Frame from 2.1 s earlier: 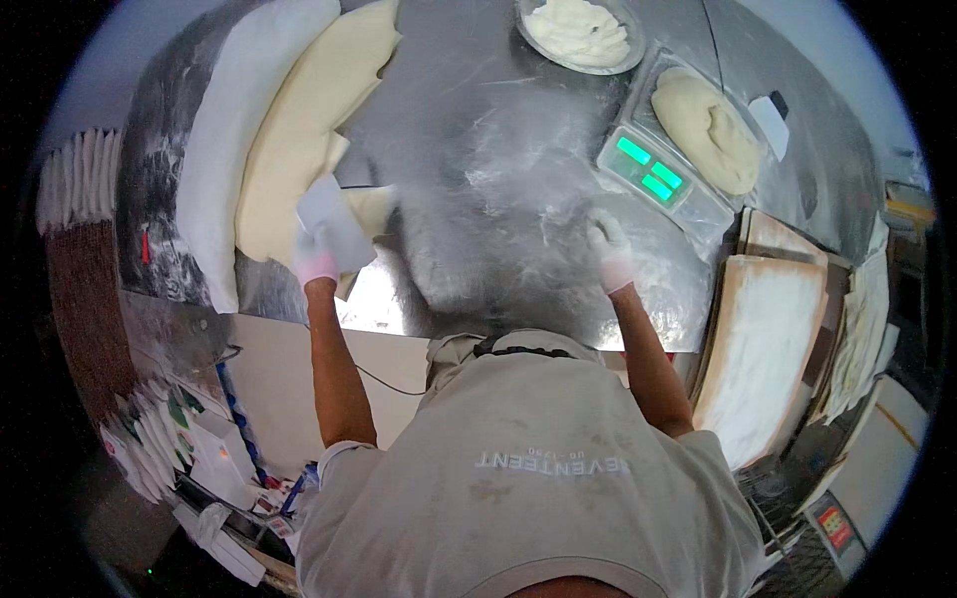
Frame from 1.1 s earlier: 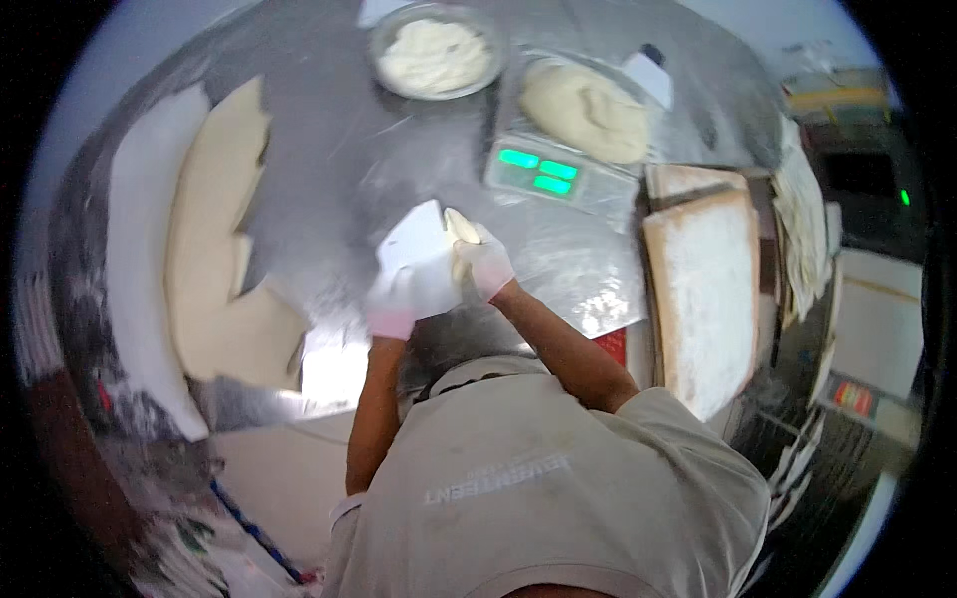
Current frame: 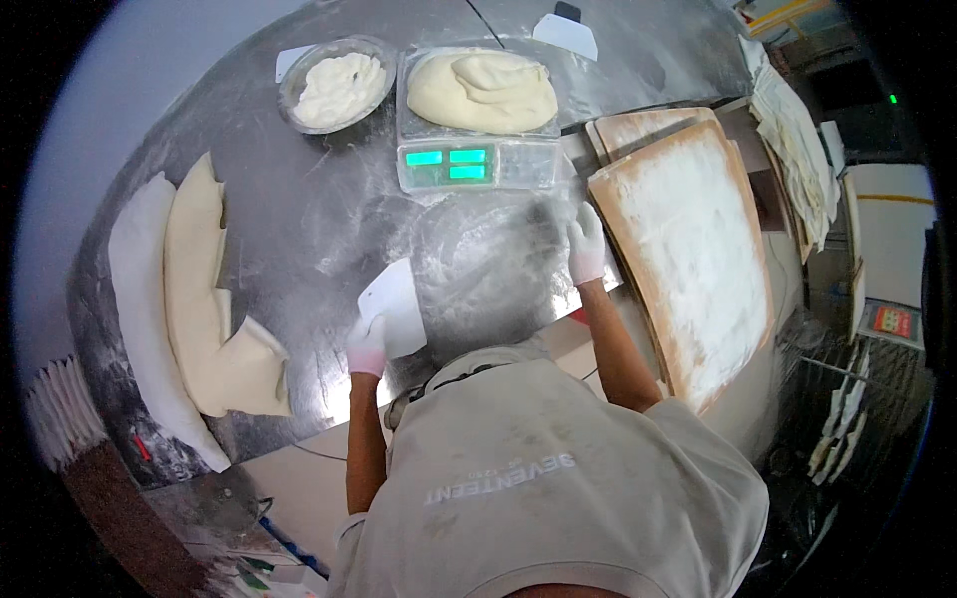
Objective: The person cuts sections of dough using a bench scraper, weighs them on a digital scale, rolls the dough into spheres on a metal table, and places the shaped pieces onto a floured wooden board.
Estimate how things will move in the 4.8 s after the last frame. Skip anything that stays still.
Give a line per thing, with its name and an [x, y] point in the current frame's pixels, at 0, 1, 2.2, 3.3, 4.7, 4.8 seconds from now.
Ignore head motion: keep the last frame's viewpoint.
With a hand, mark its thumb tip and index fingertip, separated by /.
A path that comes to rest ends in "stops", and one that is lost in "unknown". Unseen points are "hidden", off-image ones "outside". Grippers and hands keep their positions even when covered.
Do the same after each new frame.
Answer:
white plastic bench scraper: [393, 308] [246, 358] [317, 303] [325, 307] [386, 172] [371, 145]
small cut piece of dough: hidden [255, 330] [367, 294] [466, 76] hidden hidden
left hand: [360, 316]/[356, 309] [222, 371]/[224, 378] [282, 326]/[284, 315] [280, 322]/[282, 312] [351, 166]/[348, 164] [332, 139]/[326, 138]
right hand: [548, 222]/[562, 204] [389, 249]/[385, 238] [326, 284]/[311, 267] [454, 90]/[461, 65] [542, 107]/[550, 96] [535, 89]/[543, 80]

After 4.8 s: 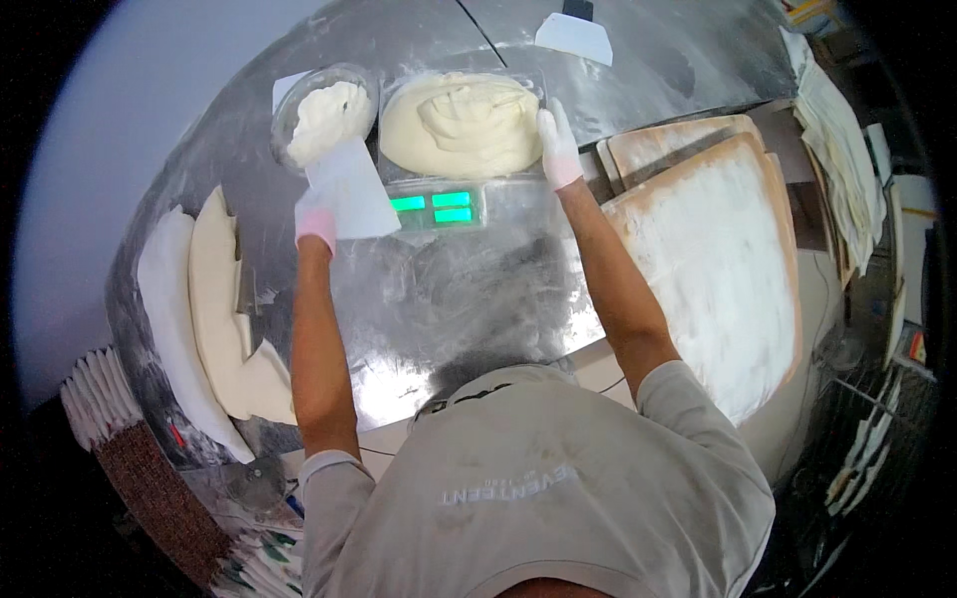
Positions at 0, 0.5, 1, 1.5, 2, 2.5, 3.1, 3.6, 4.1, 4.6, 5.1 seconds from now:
white plastic bench scraper: [351, 191] [496, 182] [339, 328] [325, 352] stops
large lump of dough: [461, 127] [546, 133] [446, 313] [452, 313] [473, 326] [419, 336] [417, 351] [411, 334] [410, 334] [423, 346] [417, 333]
left hand: [308, 194]/[305, 190] [485, 137]/[491, 130] [300, 335]/[294, 324] [400, 284]/[378, 261] [462, 357]/[463, 336] [403, 341]/[386, 311] [387, 316]/[382, 302] [369, 329]/[364, 301] [384, 332]/[367, 308] [399, 350]/[393, 331] [375, 324]/[380, 296]
right hand: [517, 119]/[533, 102] [578, 125]/[549, 109] [468, 304]/[485, 265] [414, 276]/[408, 236] [481, 354]/[472, 332] [404, 338]/[392, 308] [388, 332]/[382, 308] [402, 333]/[403, 313] [392, 335]/[380, 301] [397, 346]/[386, 330] [422, 343]/[418, 306]

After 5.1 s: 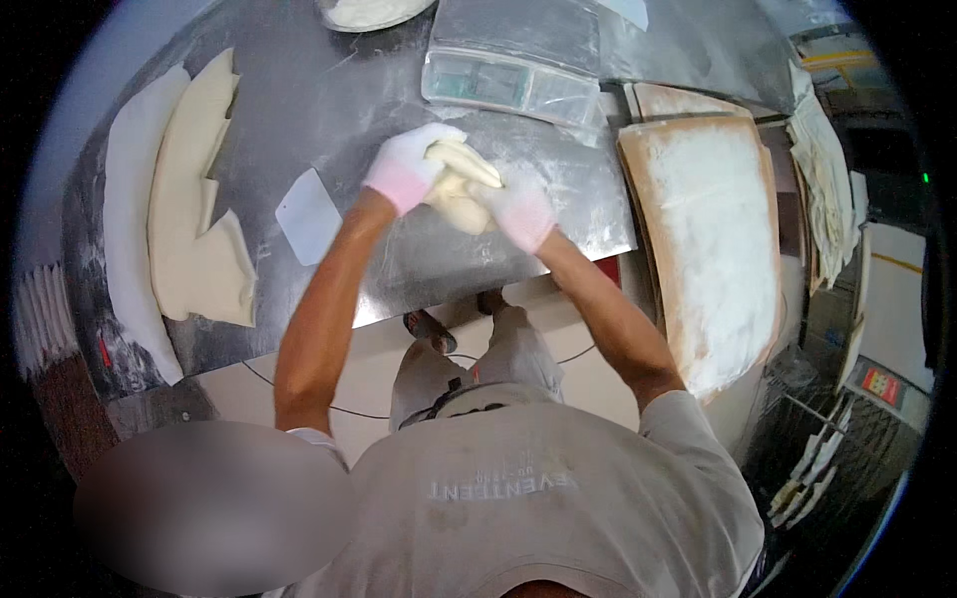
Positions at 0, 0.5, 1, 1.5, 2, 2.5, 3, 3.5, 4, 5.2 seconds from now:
large lump of dough: [458, 184] [451, 195] [456, 240] [469, 188] [446, 201] [464, 238] [466, 187] [453, 191] [444, 232] [448, 203]
left hand: [416, 156]/[430, 131] [430, 207]/[418, 174] [437, 224]/[438, 206] [435, 167]/[448, 131] [423, 204]/[417, 168] [443, 251]/[442, 235] [427, 161]/[445, 139] [428, 204]/[420, 167] [425, 256]/[431, 236] [395, 156]/[376, 136]
right hand: [463, 193]/[465, 157] [428, 197]/[429, 153] [433, 213]/[432, 195] [457, 180]/[465, 152] [430, 204]/[433, 163] [450, 237]/[448, 223] [464, 198]/[466, 171] [445, 211]/[446, 162] [432, 248]/[434, 233] [412, 158]/[411, 115]

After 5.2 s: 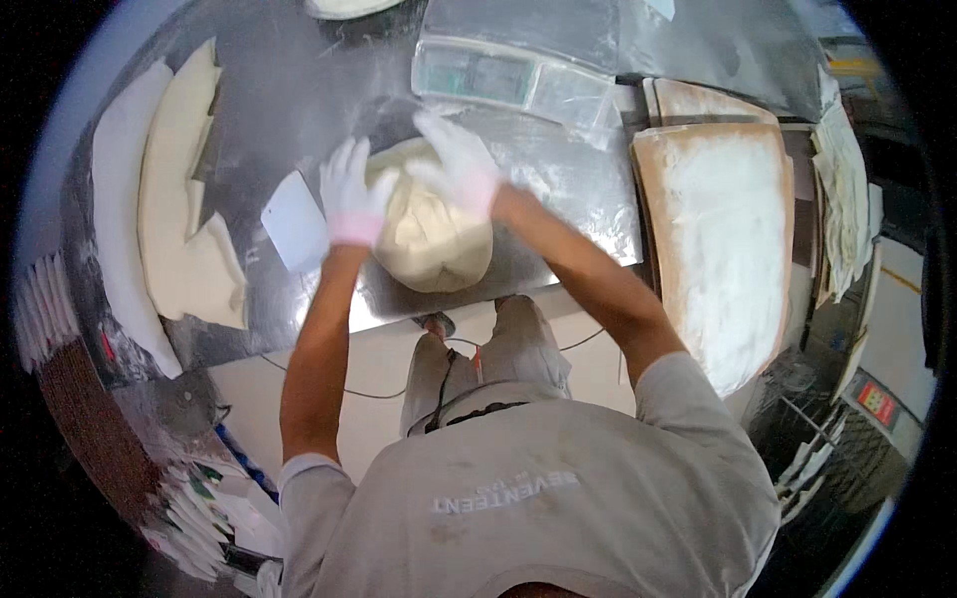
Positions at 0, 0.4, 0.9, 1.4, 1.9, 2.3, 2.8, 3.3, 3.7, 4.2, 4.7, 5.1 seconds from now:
white plastic bench scraper: [295, 221] [295, 221] [295, 221] [295, 221] [295, 221] [295, 221] [295, 221] [295, 221] [295, 221] [295, 221] [296, 209] [419, 146]
large lump of dough: [429, 218] [444, 277] [431, 219] [430, 208] [448, 257] [446, 189] [426, 209] [440, 237] [415, 191] [427, 185] [427, 185] [425, 202]
left hand: [370, 169]/[351, 145] [442, 331]/[443, 312] [395, 214]/[409, 174] [400, 204]/[388, 165] [445, 325]/[446, 301] [408, 154]/[423, 128] [400, 207]/[389, 170] [404, 225]/[405, 214] [373, 201]/[375, 183] [325, 269]/[302, 243] [267, 207]/[266, 211] [366, 177]/[369, 169]
right hand: [389, 170]/[386, 122] [458, 335]/[446, 311] [424, 225]/[437, 182] [410, 214]/[412, 164] [456, 330]/[445, 299] [430, 203]/[437, 167] [404, 216]/[402, 172] [417, 229]/[408, 205] [415, 194]/[402, 171] [433, 323]/[422, 303] [301, 275]/[296, 231] [425, 200]/[441, 159]

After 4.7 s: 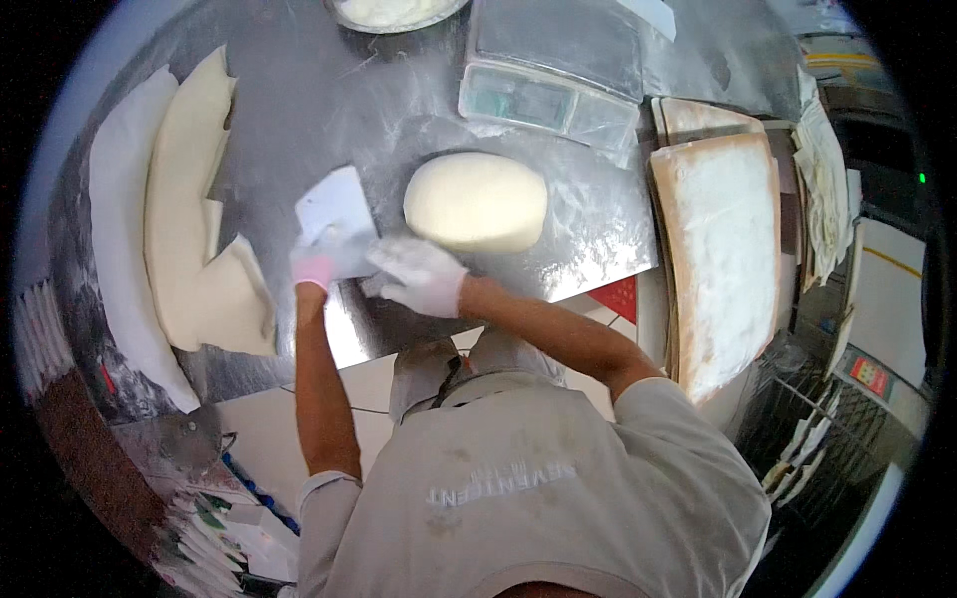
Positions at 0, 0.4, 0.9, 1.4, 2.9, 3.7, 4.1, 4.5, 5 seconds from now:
white plastic bench scraper: [338, 223] [453, 160] [425, 259] [517, 188] [545, 230] [326, 270] [323, 267] [332, 276] [333, 274]
large lump of dough: [476, 202] [475, 216] [505, 256] [518, 252] [740, 224] stops
left hand: [309, 221]/[304, 225] [403, 190]/[403, 182] [410, 271]/[403, 269] [481, 198]/[474, 190] [530, 208]/[523, 200] [293, 269]/[294, 264] [290, 268]/[294, 271] [296, 266]/[295, 269] [295, 259]/[299, 259]
right hand: [363, 290]/[355, 246] [478, 215]/[490, 175] [529, 262]/[542, 221] [532, 252]/[557, 221] [741, 247]/[747, 243] [400, 10]/outside [339, 17]/[337, 8] outside [600, 46]/[622, 42]

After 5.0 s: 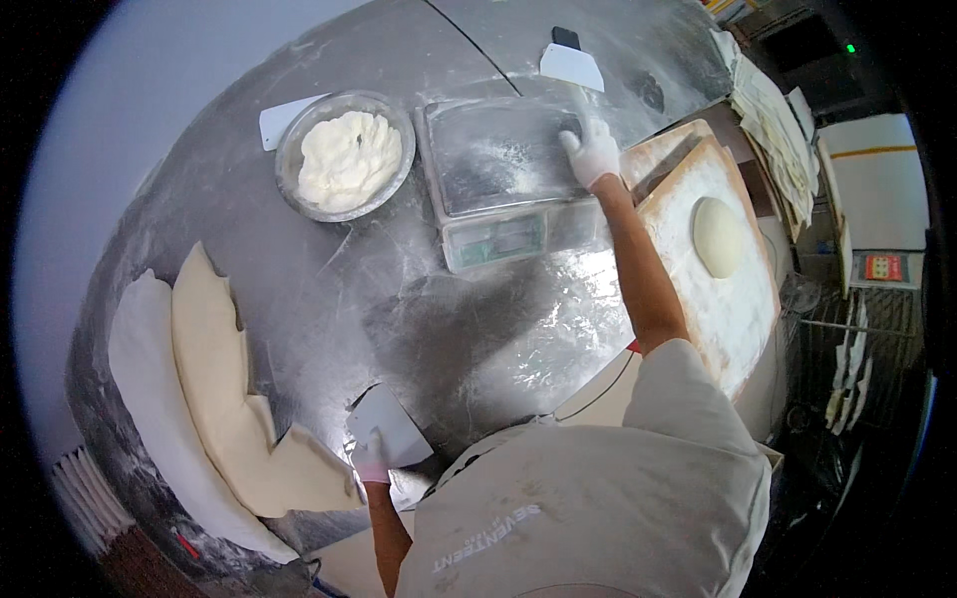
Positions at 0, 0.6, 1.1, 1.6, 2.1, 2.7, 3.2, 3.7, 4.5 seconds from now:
white plastic bench scraper: [390, 428] [385, 422] [388, 423] [390, 431] [386, 426] [383, 424] [382, 421] [372, 415] [375, 413]
digital scale: [508, 179] [508, 179] [508, 179] [508, 179] [508, 179] [508, 179] [508, 179] [500, 160] [479, 213]
left hand: [354, 426]/[354, 421] [355, 431]/[349, 425] [352, 429]/[346, 422] [355, 430]/[360, 430] [349, 428]/[353, 425] [347, 427]/[350, 421] [344, 429]/[349, 424] [338, 429]/[332, 423] [346, 427]/[346, 423]
right hand: [543, 140]/[561, 125] [316, 194]/[316, 181] [535, 304]/[519, 300] [452, 422]/[446, 398] [473, 426]/[467, 402] [425, 372]/[414, 338] [512, 151]/[522, 128] [482, 106]/[493, 86] [541, 199]/[542, 178]

